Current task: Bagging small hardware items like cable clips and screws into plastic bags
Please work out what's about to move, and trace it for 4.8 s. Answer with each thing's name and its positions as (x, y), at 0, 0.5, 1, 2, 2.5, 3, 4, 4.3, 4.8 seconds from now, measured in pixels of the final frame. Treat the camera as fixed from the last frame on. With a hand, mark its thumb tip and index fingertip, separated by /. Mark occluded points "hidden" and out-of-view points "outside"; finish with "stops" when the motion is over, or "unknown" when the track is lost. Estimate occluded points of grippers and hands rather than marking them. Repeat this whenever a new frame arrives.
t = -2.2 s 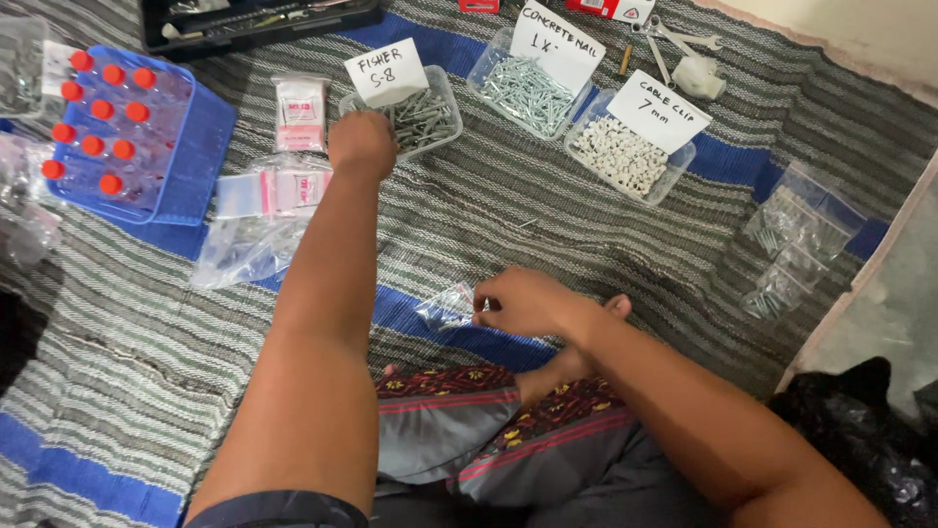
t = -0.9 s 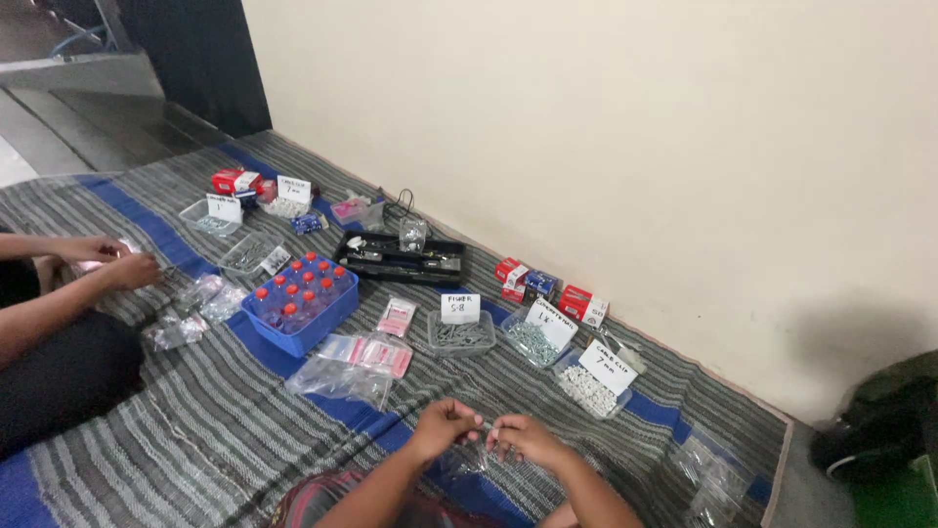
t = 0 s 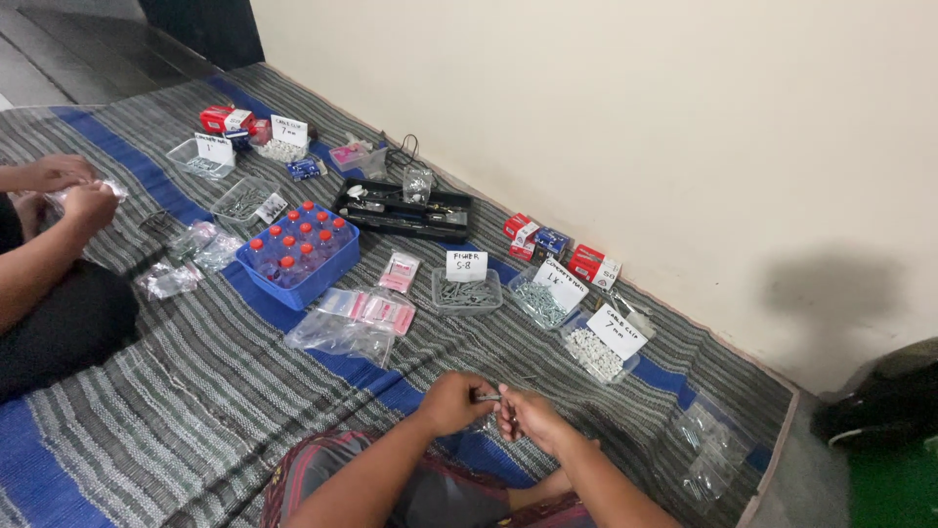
left hand: (488, 409)/(488, 399) (493, 401)/(493, 404) (493, 401)/(493, 391) (495, 398)/(494, 393) (492, 396)/(497, 406) stops

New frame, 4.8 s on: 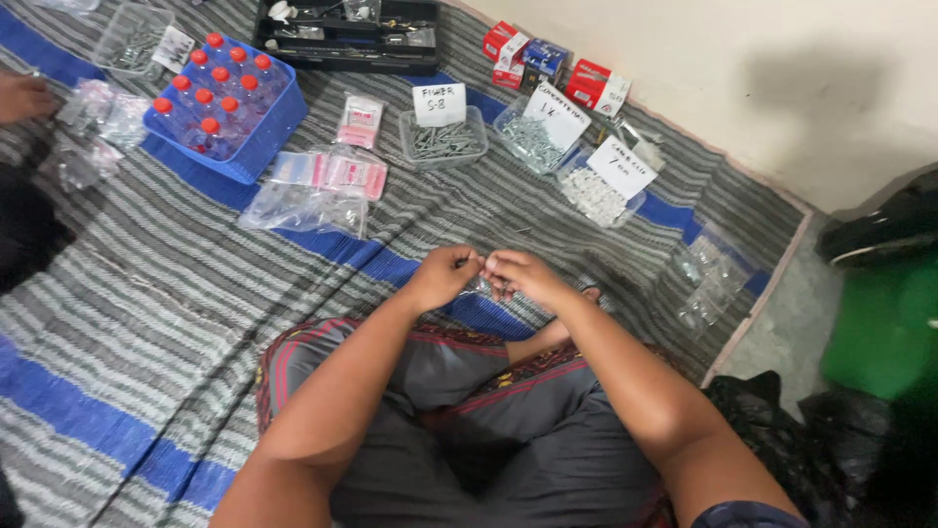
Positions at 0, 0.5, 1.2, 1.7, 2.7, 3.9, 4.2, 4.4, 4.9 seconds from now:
left hand: (476, 265)/(476, 275) (478, 263)/(475, 283) (481, 268)/(474, 271) (477, 271)/(475, 290) (472, 281)/(472, 294) (472, 276)/(470, 287) (471, 273)/(468, 294) (472, 275)/(469, 292) (469, 282)/(463, 299)
right hand: (490, 260)/(489, 276) (490, 264)/(489, 279) (493, 249)/(506, 294) (486, 271)/(487, 293) (486, 267)/(501, 302) (486, 262)/(480, 300) (482, 280)/(481, 295) (482, 268)/(479, 294) (481, 288)/(478, 300)

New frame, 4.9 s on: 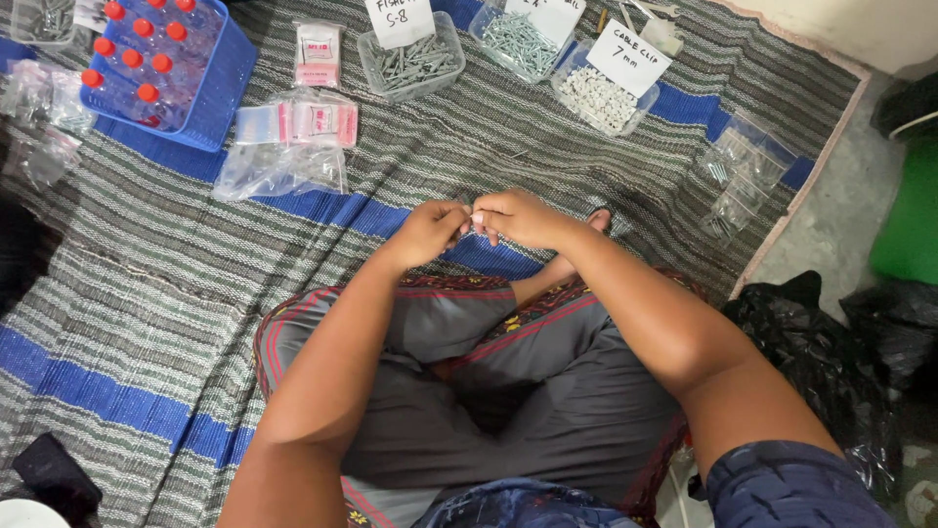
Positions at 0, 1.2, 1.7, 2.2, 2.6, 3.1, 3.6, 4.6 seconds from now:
left hand: (464, 213)/(460, 234) (472, 205)/(473, 221) (469, 211)/(466, 225) (466, 210)/(469, 224) (464, 209)/(465, 231) (469, 212)/(471, 216) (467, 211)/(473, 223) (468, 205)/(467, 215)
right hand: (480, 216)/(480, 230) (481, 191)/(494, 221) (482, 186)/(493, 233) (481, 200)/(482, 223) (477, 211)/(483, 229) (479, 196)/(485, 232) (479, 213)/(478, 217) (480, 199)/(488, 228)

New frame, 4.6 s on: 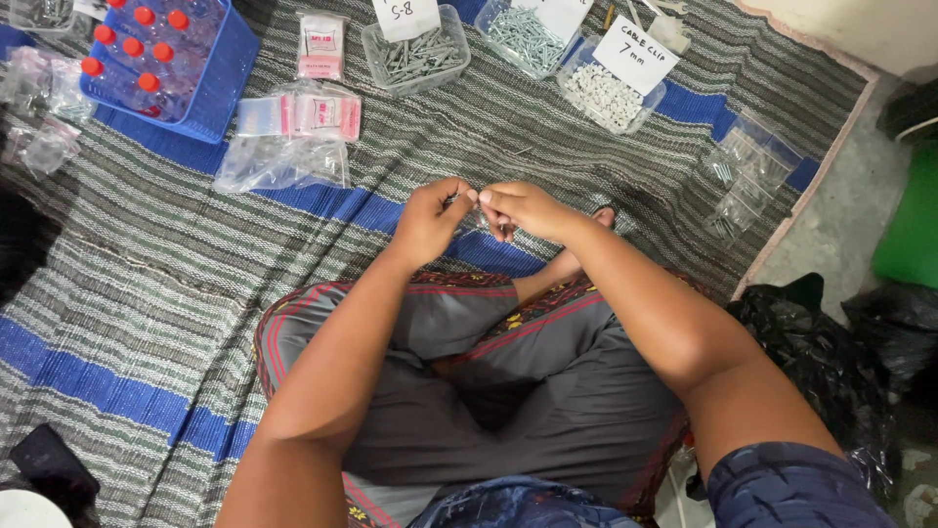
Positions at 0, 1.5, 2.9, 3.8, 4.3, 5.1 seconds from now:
left hand: (474, 197)/(473, 208) (471, 203)/(477, 219) (473, 206)/(474, 231) stops

